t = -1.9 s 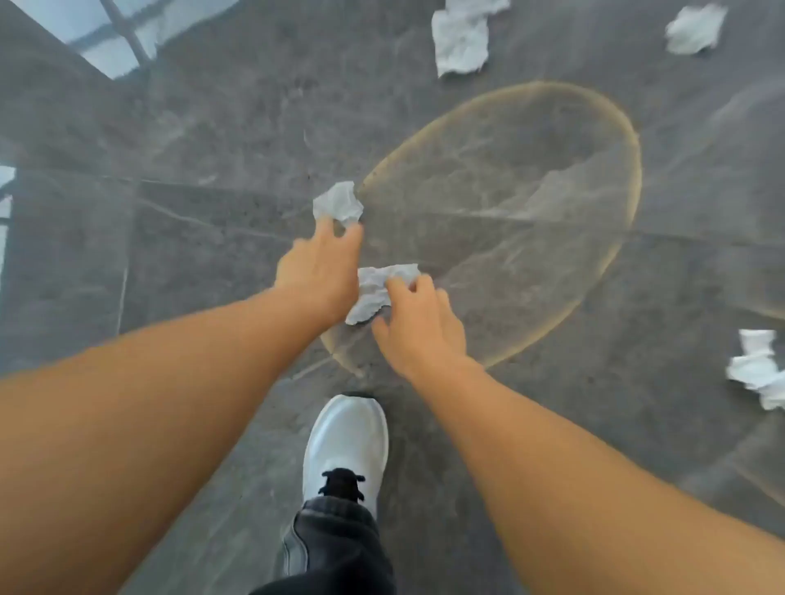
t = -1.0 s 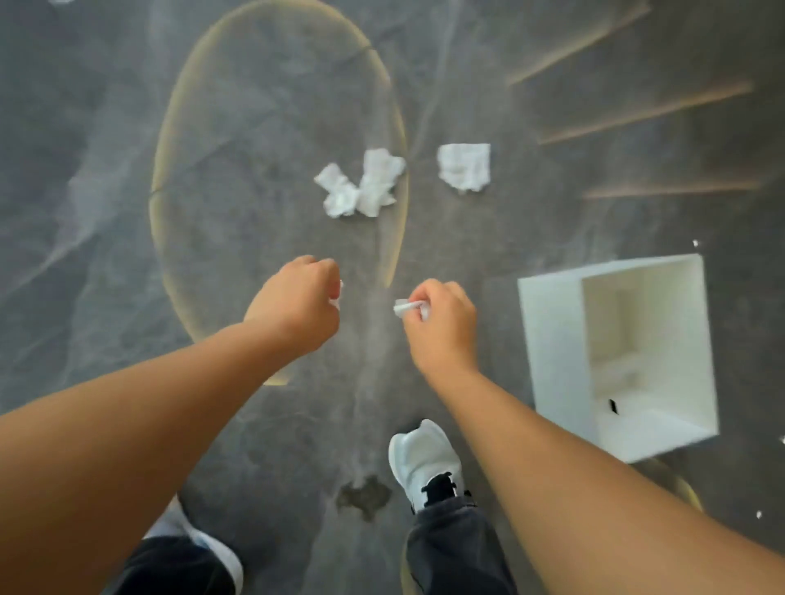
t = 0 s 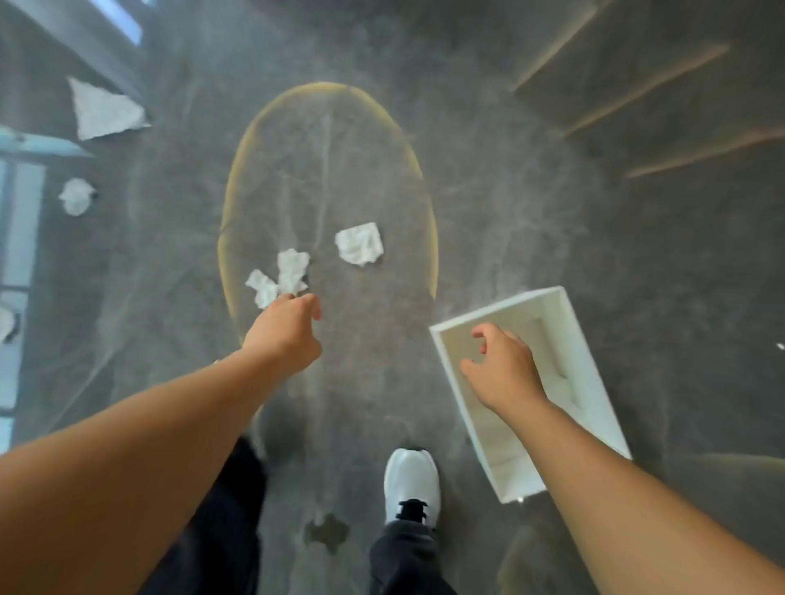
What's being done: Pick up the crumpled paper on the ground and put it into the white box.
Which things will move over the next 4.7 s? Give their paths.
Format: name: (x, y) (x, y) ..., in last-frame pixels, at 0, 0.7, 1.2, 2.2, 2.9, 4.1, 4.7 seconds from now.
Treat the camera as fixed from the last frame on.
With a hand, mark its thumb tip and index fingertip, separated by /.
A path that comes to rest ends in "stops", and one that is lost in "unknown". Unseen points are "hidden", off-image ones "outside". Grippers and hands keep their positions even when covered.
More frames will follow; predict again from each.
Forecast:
crumpled white paper: (292, 270) (307, 273) (392, 310) hidden hidden hidden hidden
squarish crumpled white paper: (359, 243) (352, 252) (435, 304) hidden hidden hidden hidden
round crumpled white paper: (76, 195) (76, 195) (76, 195) (76, 195) (93, 190) hidden hidden
left hand: (306, 342)/(319, 315) (300, 279)/(303, 264) (388, 305)/(392, 296) (100, 334)/(110, 308) (105, 214)/(102, 198) (444, 384)/(463, 351) (33, 188)/(50, 175)
right hand: (468, 357)/(474, 330) (352, 265)/(345, 250) (439, 310)/(433, 299) (201, 333)/(224, 295) (253, 291)/(252, 281) (514, 427)/(539, 407) (103, 183)/(116, 172)

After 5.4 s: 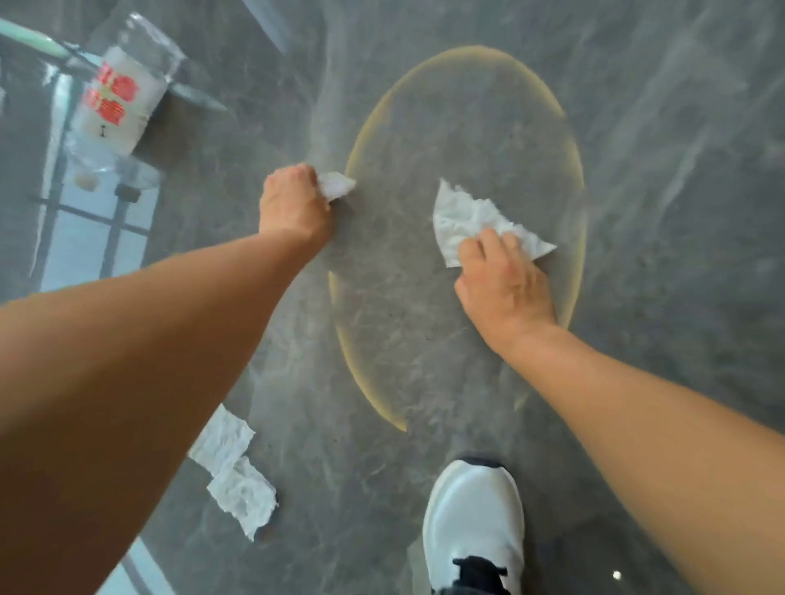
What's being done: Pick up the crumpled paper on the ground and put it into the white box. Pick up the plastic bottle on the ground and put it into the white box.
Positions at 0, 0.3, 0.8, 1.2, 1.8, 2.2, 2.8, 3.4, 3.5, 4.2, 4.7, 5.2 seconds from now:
large triangular white paper: (478, 226) (698, 307) outside outside hidden hidden hidden hidden hidden hidden hidden hidden
tiny white paper scrap: (335, 185) (369, 195) (369, 195) (369, 195) (369, 195) (369, 195) hidden hidden hidden hidden hidden hidden
crumpled white paper: (161, 379) (161, 379) (161, 379) (161, 379) (161, 379) (161, 379) (197, 355) (615, 307) (784, 402) outside hidden hidden
left hand: (316, 196)/(312, 195) (542, 287)/(547, 283) outside outside (268, 449)/(289, 413) (44, 489)/(56, 456) (187, 361)/(192, 361) (617, 312)/(600, 292) (774, 418)/(757, 378) outside outside (169, 426)/(159, 327)
right hand: (478, 277)/(476, 270) (737, 361)/(720, 342) outside outside (553, 400)/(553, 339) (197, 308)/(209, 273) (367, 219)/(365, 221) outside outside outside unknown

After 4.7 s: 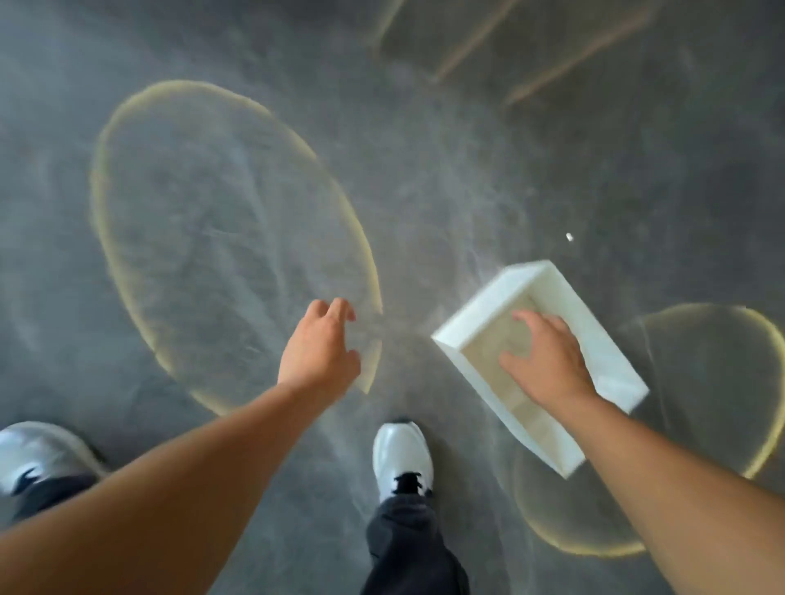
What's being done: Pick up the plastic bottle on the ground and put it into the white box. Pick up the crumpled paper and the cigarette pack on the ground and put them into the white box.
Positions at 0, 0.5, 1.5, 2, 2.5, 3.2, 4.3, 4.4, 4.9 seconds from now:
small crumpled white paper: outside outside outside outside outside (531, 363) hidden hidden hidden
clear plastic bottle with red and white label: outside outside outside outside outside (591, 377) hidden hidden hidden
left hand: (351, 349)/(351, 315) outside outside outside outside (518, 372)/(527, 360) outside outside outside
right hand: (502, 354)/(511, 311) outside outside outside outside (575, 375)/(585, 327) outside outside outside

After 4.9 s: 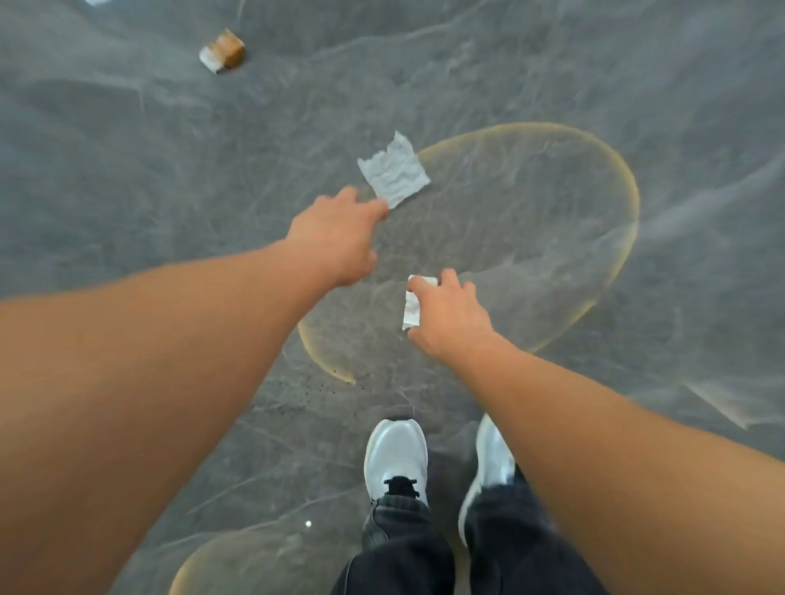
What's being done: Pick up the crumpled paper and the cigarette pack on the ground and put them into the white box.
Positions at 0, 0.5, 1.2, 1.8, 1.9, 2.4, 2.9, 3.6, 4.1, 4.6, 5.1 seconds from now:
wrinkled square white paper: (394, 171) (426, 212) (567, 510) outside outside hidden hidden hidden hidden hidden hidden
squarish crumpled white paper: (416, 302) (450, 305) (591, 551) outside outside hidden hidden hidden hidden hidden hidden
orange and white cigarette pack: (222, 52) (222, 52) (222, 52) (222, 52) (222, 52) (222, 52) (222, 52) (222, 52) (229, 46) outside outside
left hand: (373, 246)/(381, 214) (418, 228)/(411, 216) (545, 493)/(522, 493) outside outside outside (606, 580)/(633, 499) (30, 81)/(28, 39) (259, 47)/(238, 14) outside outside
right hand: (419, 324)/(414, 288) (464, 304)/(457, 298) (603, 574)/(594, 550) outside outside outside outside/(729, 583) (256, 20)/outside outside outside outside

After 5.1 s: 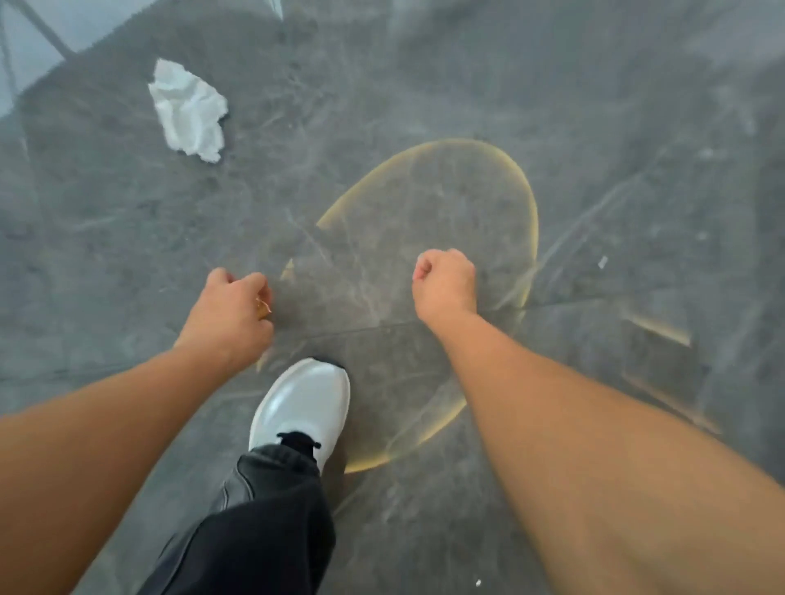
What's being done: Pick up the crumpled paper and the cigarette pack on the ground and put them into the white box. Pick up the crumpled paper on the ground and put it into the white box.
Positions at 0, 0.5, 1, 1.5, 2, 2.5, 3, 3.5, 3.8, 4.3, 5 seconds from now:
orange and white cigarette pack: (263, 307) (571, 474) outside outside outside hidden hidden hidden hidden hidden hidden
long crumpled white paper: (540, 357) (712, 526) outside outside outside outside hidden hidden hidden hidden hidden
crumpled white paper: (189, 110) (189, 110) (189, 110) (189, 110) (189, 110) (189, 110) (189, 110) (189, 110) (189, 110) (189, 110) (182, 86)
left hand: (259, 318)/(267, 300) (560, 482)/(558, 462) outside outside outside outside outside outside outside outside (175, 33)/outside
right hand: (434, 281)/(416, 282) (680, 531)/(675, 502) outside outside outside outside outside outside outside outside outside

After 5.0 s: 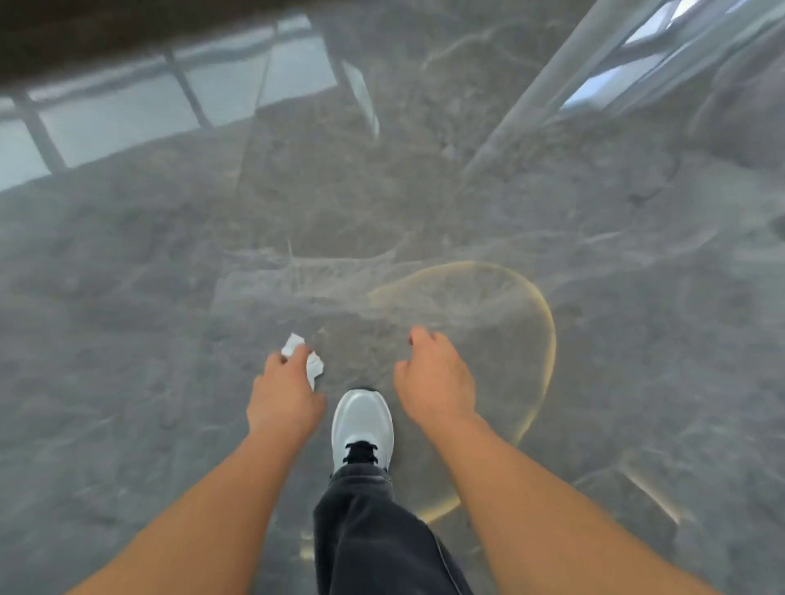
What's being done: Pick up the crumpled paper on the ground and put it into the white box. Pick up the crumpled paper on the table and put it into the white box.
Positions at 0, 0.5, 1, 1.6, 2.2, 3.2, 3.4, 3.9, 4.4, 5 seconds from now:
crumpled white paper: (303, 359) (296, 367) (328, 326) hidden hidden hidden hidden outside hidden hidden
left hand: (317, 392)/(311, 355) (299, 378)/(296, 364) (291, 363)/(337, 324) unknown
right hand: (412, 360)/(411, 345) (310, 381)/(314, 365) (519, 452)/(522, 413) unknown

